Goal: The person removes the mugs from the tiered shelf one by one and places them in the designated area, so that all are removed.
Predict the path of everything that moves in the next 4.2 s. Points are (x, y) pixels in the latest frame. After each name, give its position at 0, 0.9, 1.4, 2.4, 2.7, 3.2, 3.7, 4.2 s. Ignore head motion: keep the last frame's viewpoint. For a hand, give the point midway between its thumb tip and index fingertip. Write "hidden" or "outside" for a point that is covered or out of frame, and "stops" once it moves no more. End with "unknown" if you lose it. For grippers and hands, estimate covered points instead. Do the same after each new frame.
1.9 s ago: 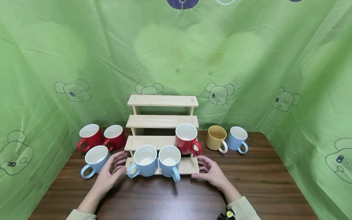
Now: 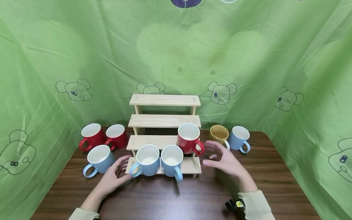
red mug: (189, 138) (189, 138) (189, 138) (188, 137) (188, 138) (190, 137) (200, 137) (217, 143)
right hand: (204, 153) (196, 130) (191, 131) (187, 133) (186, 133) (189, 132) (200, 133) (216, 138)

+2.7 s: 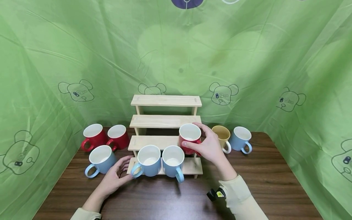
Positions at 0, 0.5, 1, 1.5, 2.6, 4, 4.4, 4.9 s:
red mug: (189, 138) (192, 138) (202, 138) (219, 143) (223, 154) (223, 159) stops
right hand: (188, 134) (190, 133) (201, 134) (217, 139) (223, 151) (223, 157) stops

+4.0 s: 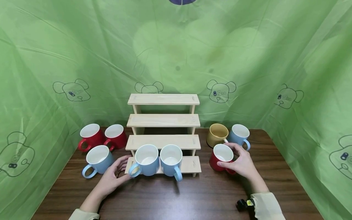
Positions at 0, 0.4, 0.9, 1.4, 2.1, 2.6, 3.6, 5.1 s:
right hand: (221, 155) (221, 155) (222, 155) (221, 154) (223, 148) (215, 146) (181, 147) (168, 156)

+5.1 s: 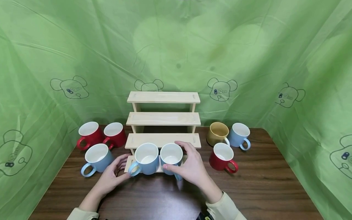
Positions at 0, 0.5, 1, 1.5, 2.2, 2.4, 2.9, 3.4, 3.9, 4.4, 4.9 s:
light blue mug: (171, 159) (171, 159) (171, 159) (171, 159) (178, 158) (183, 157) (200, 153) (227, 144) (247, 142) (254, 145) (250, 151)
right hand: (168, 155) (168, 155) (168, 155) (168, 156) (175, 154) (181, 153) (199, 149) (228, 139) (249, 137) (257, 141) (252, 147)

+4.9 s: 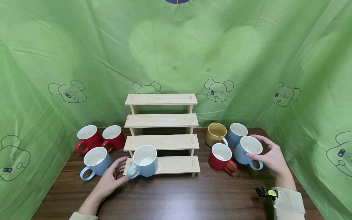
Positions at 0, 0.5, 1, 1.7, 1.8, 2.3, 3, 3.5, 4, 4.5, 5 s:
right hand: (250, 146) (249, 148) (248, 149) (247, 151) (248, 151) (248, 151) (247, 149) (242, 142) (211, 160) (194, 165) (191, 165)

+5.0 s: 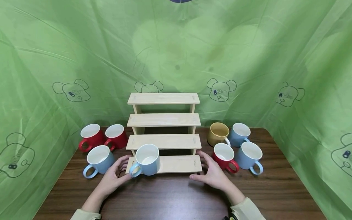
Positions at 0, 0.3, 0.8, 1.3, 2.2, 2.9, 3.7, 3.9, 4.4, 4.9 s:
left hand: (129, 166) (129, 166) (129, 166) (130, 166) (123, 158) (133, 151) (142, 156) (144, 156) (147, 157) (148, 157)

